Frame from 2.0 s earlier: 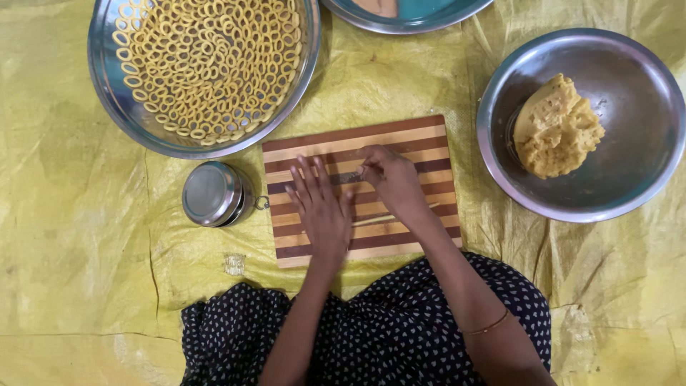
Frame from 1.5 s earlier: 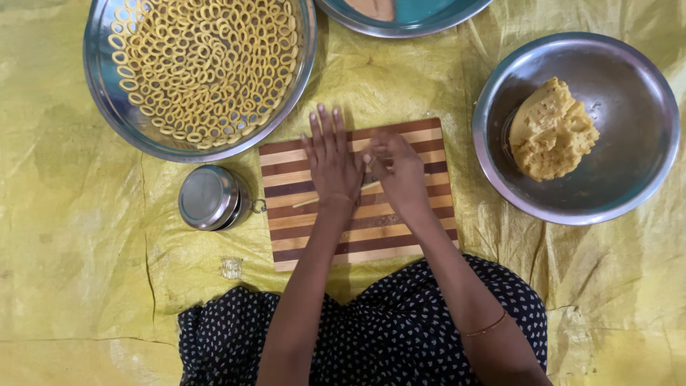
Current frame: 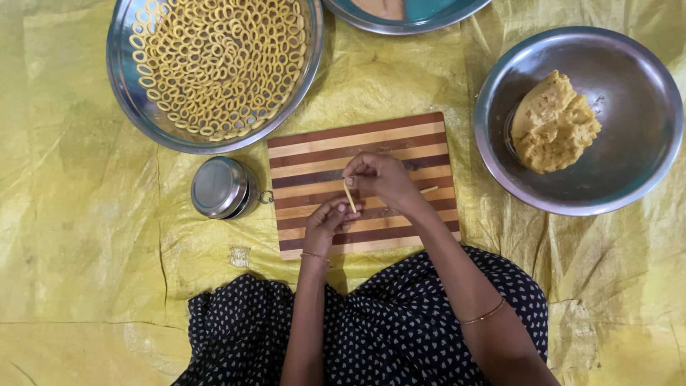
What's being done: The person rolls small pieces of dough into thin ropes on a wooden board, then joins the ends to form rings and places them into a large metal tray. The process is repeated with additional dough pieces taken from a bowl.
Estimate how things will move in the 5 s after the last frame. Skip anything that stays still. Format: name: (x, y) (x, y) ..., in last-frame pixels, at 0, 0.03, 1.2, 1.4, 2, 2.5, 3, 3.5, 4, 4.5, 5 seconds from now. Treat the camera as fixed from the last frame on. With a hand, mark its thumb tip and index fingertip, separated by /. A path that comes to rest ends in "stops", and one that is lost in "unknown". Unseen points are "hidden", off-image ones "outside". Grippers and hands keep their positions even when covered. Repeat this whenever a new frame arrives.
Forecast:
thin yellow dough rope: (364, 193) (364, 193) (371, 193) (371, 193) (372, 193) (372, 194) (380, 194) (412, 192) stops
small dough ring: hidden hidden hidden hidden hidden hidden (319, 196) (321, 196) (320, 196) (184, 144) (203, 143)
left hand: (343, 204)/(351, 197) (344, 205)/(352, 198) (334, 195)/(333, 188) (336, 195)/(334, 186) (341, 197)/(338, 184) (338, 198)/(336, 190) (317, 197)/(317, 192) (320, 199)/(318, 194) (320, 198)/(320, 194) (196, 144)/(192, 140) (204, 147)/(206, 142)
right hand: (349, 183)/(348, 179) (349, 182)/(348, 178) (346, 193)/(346, 188) (347, 193)/(347, 187) (347, 190)/(348, 182) (345, 189)/(347, 180) (342, 205)/(336, 200) (343, 200)/(338, 194) (344, 197)/(339, 193) (352, 196)/(347, 186) (354, 192)/(350, 186)

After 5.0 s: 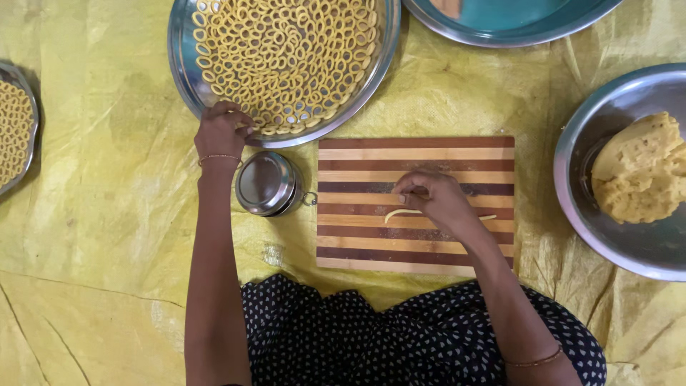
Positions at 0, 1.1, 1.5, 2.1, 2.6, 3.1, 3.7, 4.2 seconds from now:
thin yellow dough rope: (418, 212) (428, 214) (423, 193) (434, 243) (431, 191) (416, 230) (402, 221) (399, 208)
left hand: (247, 131)/(250, 126) (430, 216)/(389, 181) (428, 140)/(399, 98) (439, 244)/(409, 206) (433, 142)/(402, 103) (356, 206)/(310, 180) (392, 215)/(399, 204) (391, 228)/(397, 222)
right hand: (401, 201)/(397, 194) (435, 157)/(433, 150) (442, 152)/(439, 142) (442, 149)/(440, 140) (446, 147)/(445, 139) (405, 215)/(405, 212) (413, 216)/(413, 211) (405, 202)/(402, 195)

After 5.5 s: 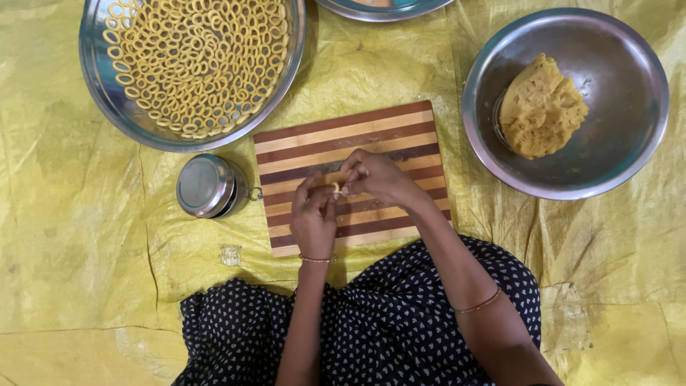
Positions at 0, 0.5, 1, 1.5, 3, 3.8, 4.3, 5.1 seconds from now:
thin yellow dough rope: (341, 189) (343, 201) (348, 200) (348, 200) (348, 200) (348, 200) (348, 200) (362, 195)
small dough ring: hidden (303, 190) (309, 190) (317, 193) (317, 188) (168, 150) (184, 153) hidden
left hand: (331, 197)/(331, 192) (301, 193)/(302, 192) (305, 194)/(305, 190) (313, 194)/(316, 184) (310, 194)/(313, 186) (172, 152)/(167, 145) (181, 155)/(183, 146) (350, 201)/(328, 169)
right hand: (345, 188)/(342, 171) (338, 217)/(327, 213) (335, 196)/(329, 195) (336, 197)/(329, 196) (337, 198)/(331, 197) (346, 178)/(342, 174) (349, 178)/(344, 175) (364, 151)/(358, 144)

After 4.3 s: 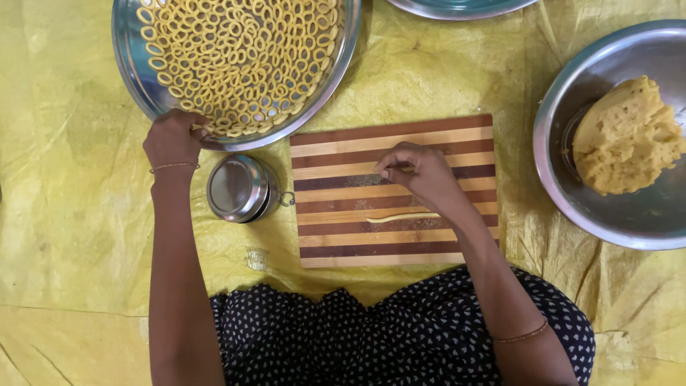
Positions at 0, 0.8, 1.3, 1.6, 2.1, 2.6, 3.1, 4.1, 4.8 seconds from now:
thin yellow dough rope: (403, 216) (418, 216) (417, 170) (428, 216) (432, 173) (448, 223) (381, 178) (419, 175) (423, 202)
left hand: (201, 131)/(203, 121) (384, 200)/(364, 163) (400, 115)/(361, 78) (419, 206)/(384, 168) (416, 126)/(383, 92) (457, 245)/(428, 204) (435, 116)/(413, 69) (422, 117)/(390, 81) (428, 153)/(393, 120)
right hand: (385, 174)/(380, 171) (406, 146)/(401, 138) (414, 137)/(411, 130) (412, 136)/(408, 128) (422, 130)/(419, 121) (425, 128)/(423, 118) (434, 123)/(433, 115) (431, 124)/(430, 116) (431, 128)/(431, 120)

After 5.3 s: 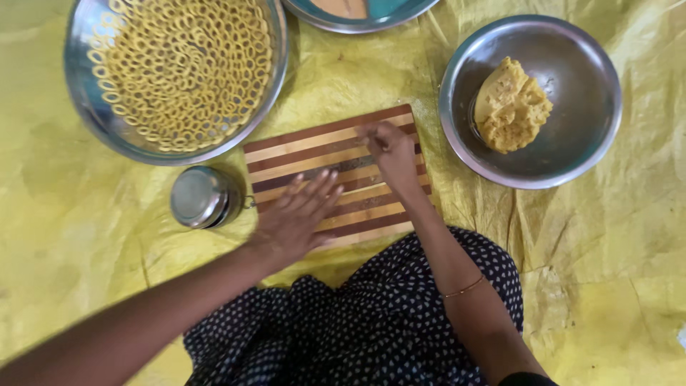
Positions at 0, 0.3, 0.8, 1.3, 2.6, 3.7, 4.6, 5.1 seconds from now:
thin yellow dough rope: (359, 190) (359, 190) (342, 187) (346, 183) (327, 196) (319, 193) stops
small dough ring: hidden hidden hidden hidden hidden (305, 186) (302, 189) (243, 155)
left hand: (336, 238)/(341, 185) (235, 285)/(236, 234) (323, 197)/(325, 182) (340, 193)/(347, 190) (322, 205)/(324, 195) (300, 188)/(305, 186) (297, 191)/(302, 189) (247, 154)/(243, 149)
right hand: (366, 140)/(358, 131) (360, 183)/(352, 174) (349, 199)/(349, 194) (344, 194)/(337, 189) (324, 212)/(324, 189) (345, 188)/(331, 181) (341, 189)/(331, 183) (338, 186)/(328, 180)

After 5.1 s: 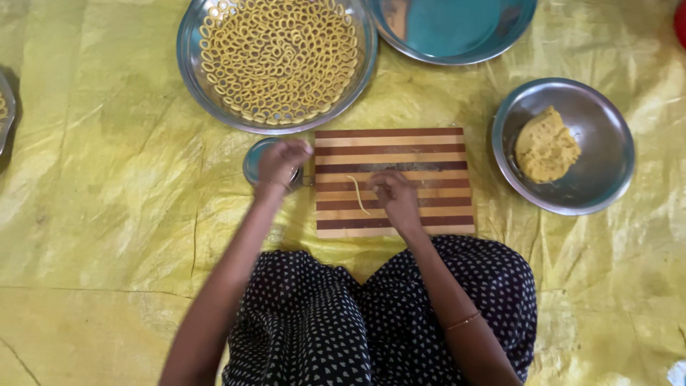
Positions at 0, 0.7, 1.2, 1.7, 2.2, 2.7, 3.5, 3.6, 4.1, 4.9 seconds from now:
thin yellow dough rope: (358, 194) (358, 194) (358, 194) (358, 201) (362, 205) (363, 208) (364, 208) (363, 209) (354, 211) (358, 214)
small dough ring: (307, 150) (228, 114) (224, 110) hidden hidden hidden hidden hidden hidden hidden
left hand: (311, 149)/(307, 146) (227, 117)/(229, 113) (220, 117)/(227, 106) (345, 189)/(357, 175) (360, 202)/(367, 196) (355, 221)/(362, 216) (357, 225)/(360, 219) (356, 224)/(359, 220) (351, 219)/(351, 213) (355, 219)/(357, 212)
right hand: (376, 189)/(369, 182) (374, 177)/(369, 170) (372, 179)/(368, 174) (364, 222)/(370, 214) (367, 211)/(369, 205) (375, 199)/(371, 196) (375, 202)/(371, 195) (374, 202)/(370, 197) (364, 223)/(362, 212) (364, 218)/(364, 205)

